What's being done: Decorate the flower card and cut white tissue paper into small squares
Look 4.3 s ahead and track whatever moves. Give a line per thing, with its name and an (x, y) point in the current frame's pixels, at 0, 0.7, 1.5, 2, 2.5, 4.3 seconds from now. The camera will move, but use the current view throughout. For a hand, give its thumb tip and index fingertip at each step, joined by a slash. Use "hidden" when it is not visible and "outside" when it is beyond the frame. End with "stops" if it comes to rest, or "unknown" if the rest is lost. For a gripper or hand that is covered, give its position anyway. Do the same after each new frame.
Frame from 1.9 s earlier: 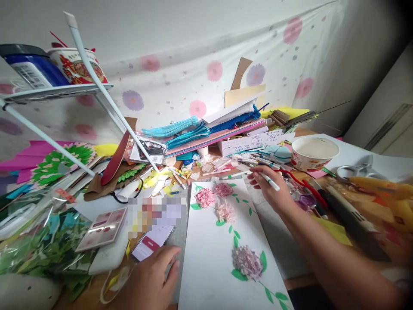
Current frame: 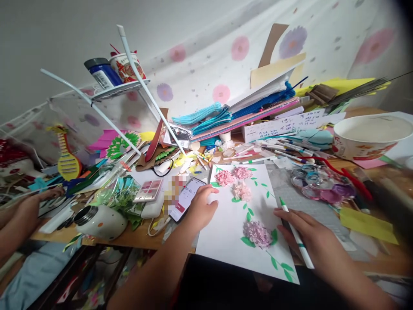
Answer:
white marker with green tip: (296, 234) (298, 232) (364, 213) (323, 221) (316, 231) (338, 261)
left hand: (215, 204)/(219, 195) (217, 204)/(215, 187) (212, 192)/(218, 180) (226, 185)/(223, 186) (223, 182)/(219, 181) (193, 221)/(195, 211)
right hand: (283, 227)/(273, 215) (285, 224)/(274, 214) (325, 194)/(317, 191) (312, 207)/(306, 207) (306, 215)/(302, 215) (301, 235)/(308, 241)

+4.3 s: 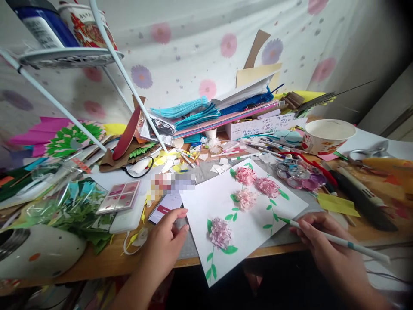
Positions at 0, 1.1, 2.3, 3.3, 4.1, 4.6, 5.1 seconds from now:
white card with paper flowers: (236, 210) (213, 198) (244, 194) (237, 202) (238, 203) stops
white marker with green tip: (332, 239) (334, 231) (326, 207) (268, 191) (274, 187) (269, 191) (258, 193)
left hand: (187, 226)/(187, 214) (173, 226)/(167, 212) (199, 224)/(202, 208) (205, 220)/(210, 209) (204, 220)/(210, 209) (203, 219)/(208, 205) (203, 218)/(206, 203)
right hand: (299, 220)/(303, 226) (305, 215)/(294, 207) (288, 193)/(287, 197) (264, 190)/(251, 187) (265, 188)/(252, 183) (268, 191)/(254, 185) (256, 197)/(243, 190)

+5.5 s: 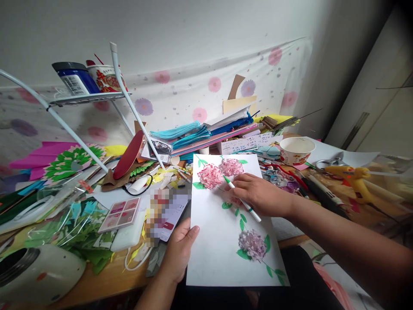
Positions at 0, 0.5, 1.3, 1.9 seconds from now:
white marker with green tip: (243, 200) (292, 216) (296, 230) (291, 225)
left hand: (201, 225)/(205, 213) (203, 219)/(202, 210) (208, 217)/(199, 210) (213, 222)/(221, 218)
right hand: (239, 198)/(232, 198) (276, 213)/(276, 208) (283, 225)/(279, 218) (279, 223)/(275, 216)

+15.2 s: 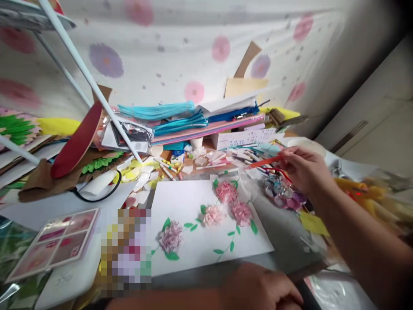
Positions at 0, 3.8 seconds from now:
right hand: (279, 156)/(279, 161) (308, 158)/(309, 153)

